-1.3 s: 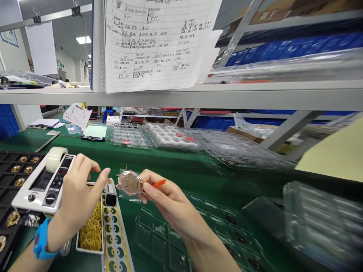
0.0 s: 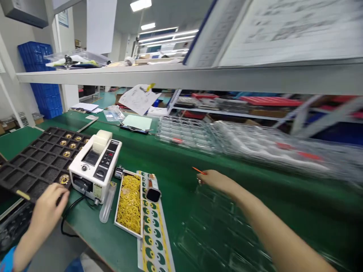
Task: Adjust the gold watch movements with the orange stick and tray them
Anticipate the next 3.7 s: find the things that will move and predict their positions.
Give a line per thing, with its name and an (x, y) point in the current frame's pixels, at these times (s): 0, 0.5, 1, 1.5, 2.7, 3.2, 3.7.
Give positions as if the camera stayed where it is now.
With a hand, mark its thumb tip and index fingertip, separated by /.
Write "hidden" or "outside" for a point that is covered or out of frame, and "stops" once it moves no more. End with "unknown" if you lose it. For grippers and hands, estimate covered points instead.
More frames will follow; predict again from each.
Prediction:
orange stick: (199, 172) (284, 174) outside outside (296, 218) outside outside
gold watch case: (200, 181) (213, 173) (213, 173) (213, 173) (213, 173) hidden hidden
gold watch case: hidden (57, 193) (171, 200) (299, 153) (239, 156) (229, 156) (239, 165)
left hand: (66, 192)/(68, 196) (57, 186)/(54, 192) (130, 182)/(122, 182) (217, 156)/(213, 139) (209, 159)/(197, 146) (207, 168)/(199, 147) (211, 174)/(204, 166)
right hand: (190, 160)/(189, 166) (256, 151)/(241, 160) unknown

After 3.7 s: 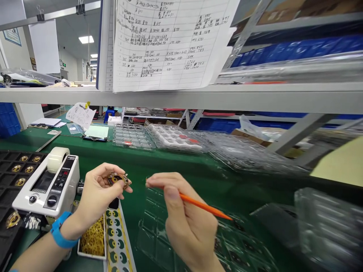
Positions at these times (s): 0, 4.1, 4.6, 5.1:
orange stick: (190, 200) (197, 197) (193, 193) (185, 202)
gold watch case: (117, 181) (130, 175) (138, 179) (141, 183)
small dark disc: hidden (158, 178) (143, 179) (140, 184)
left hand: (129, 181)/(124, 175) (135, 180)/(125, 161) (137, 184)/(137, 165) (140, 191)/(143, 173)
right hand: (169, 185)/(149, 189) (163, 179)/(162, 190) (150, 178)/(149, 187) (148, 180)/(147, 190)

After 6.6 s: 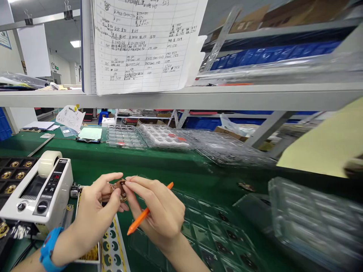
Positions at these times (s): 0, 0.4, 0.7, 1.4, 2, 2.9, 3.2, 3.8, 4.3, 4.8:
orange stick: (149, 209) (150, 212) (150, 214) (158, 202) (155, 194) (150, 195) (148, 195) (153, 188) (149, 188) (145, 188)
gold watch case: (120, 190) (120, 191) (119, 190) (111, 189) (109, 182) (109, 186) (109, 188) (128, 195) (123, 192) (120, 190)
left hand: (123, 190)/(126, 179) (121, 191)/(129, 183) (120, 193)/(130, 184) (122, 185)/(116, 187) (112, 180)/(120, 180) (15, 230)/(24, 244) (40, 227)/(40, 245) (121, 192)/(113, 209) (118, 192)/(109, 208) (116, 191)/(105, 203)
right hand: (129, 185)/(125, 186) (128, 188)/(124, 188) (129, 189)/(125, 190) (135, 183)/(130, 186) (127, 176)/(136, 200) unknown

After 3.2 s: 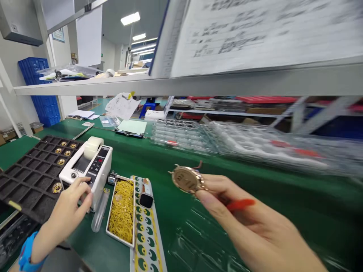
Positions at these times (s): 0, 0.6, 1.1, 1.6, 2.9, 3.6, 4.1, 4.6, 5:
orange stick: (238, 205) (252, 198) (241, 196) (233, 196) (193, 181) (207, 172) (226, 181) (264, 199) (343, 242)
gold watch case: hidden hidden hidden hidden (179, 171) (194, 162) stops
gold watch case: (57, 187) (57, 187) (57, 187) (57, 187) hidden hidden (56, 189) (66, 156) (159, 159)
left hand: (90, 194)/(90, 207) (189, 190)/(173, 203) (182, 189)/(166, 201) (176, 188)/(160, 195) (121, 151)/(130, 153) (42, 147)/(46, 148) (58, 187)/(55, 185) (64, 160)/(61, 164) (161, 157)/(145, 156)
right hand: (196, 190)/(188, 196) (223, 189)/(216, 210) (210, 187)/(213, 211) (207, 185)/(206, 207) (172, 164)/(171, 173) (186, 153)/(181, 161) unknown

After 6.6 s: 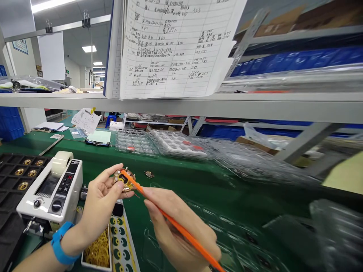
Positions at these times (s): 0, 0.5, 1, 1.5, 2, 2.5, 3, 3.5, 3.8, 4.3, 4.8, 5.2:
orange stick: (172, 220) (195, 217) (151, 224) (157, 204) (142, 190) (154, 199) (130, 195) (182, 213) outside outside outside outside
gold watch case: (124, 180) (118, 179) (120, 187) (130, 193) (109, 169) (123, 179) (106, 165) (110, 166) (118, 170) (130, 186) (131, 189) (132, 192)
left hand: (128, 178)/(125, 164) (129, 178)/(123, 167) (126, 185)/(128, 183) (131, 199)/(138, 181) (113, 179)/(114, 161) (119, 184)/(128, 171) (104, 173)/(110, 154) (110, 174)/(112, 156) (121, 178)/(120, 162) (138, 189)/(137, 177) (135, 194)/(140, 181) (136, 197)/(145, 186)
right hand: (146, 200)/(139, 193) (161, 197)/(149, 192) (138, 194)/(129, 193) (139, 190)/(136, 195) (125, 188)/(128, 189) (129, 188)/(130, 198) (115, 192)/(110, 190) (178, 214)/(169, 213) (223, 271)/(213, 270) outside/(205, 261) outside/(208, 268) outside/(210, 271)

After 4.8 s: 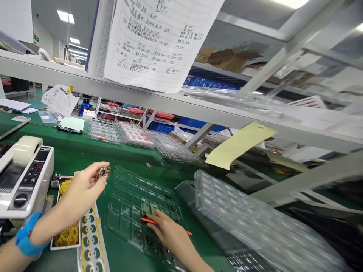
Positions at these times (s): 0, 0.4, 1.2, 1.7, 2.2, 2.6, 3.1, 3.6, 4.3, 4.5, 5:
orange stick: (165, 226) (165, 227) (165, 226) (164, 224) (164, 224) (158, 220) (155, 218) (136, 202) (129, 209) (139, 214) (131, 217)
gold watch case: (103, 173) (104, 176) (106, 180) (107, 181) (107, 181) (107, 182) (106, 182) (106, 184) (104, 177) (109, 181) (112, 189)
small dark disc: hidden hidden hidden hidden hidden hidden hidden (124, 199) (106, 192) (108, 194) hidden
left hand: (106, 177)/(110, 165) (107, 180)/(114, 169) (110, 184)/(115, 173) (110, 185)/(116, 174) (111, 185)/(117, 174) (110, 185)/(117, 174) (109, 186)/(117, 174) (122, 198)/(122, 197) (109, 179)/(109, 190) (114, 181)/(112, 195) (120, 189)/(115, 197)
right hand: (153, 221)/(145, 220) (153, 221)/(146, 221) (152, 221)/(146, 222) (152, 221)/(145, 223) (151, 221)/(144, 219) (149, 218)/(145, 219) (149, 215)/(151, 222) (125, 190)/(121, 192) (118, 188)/(103, 184) (123, 191)/(108, 190) (118, 197)/(107, 194)

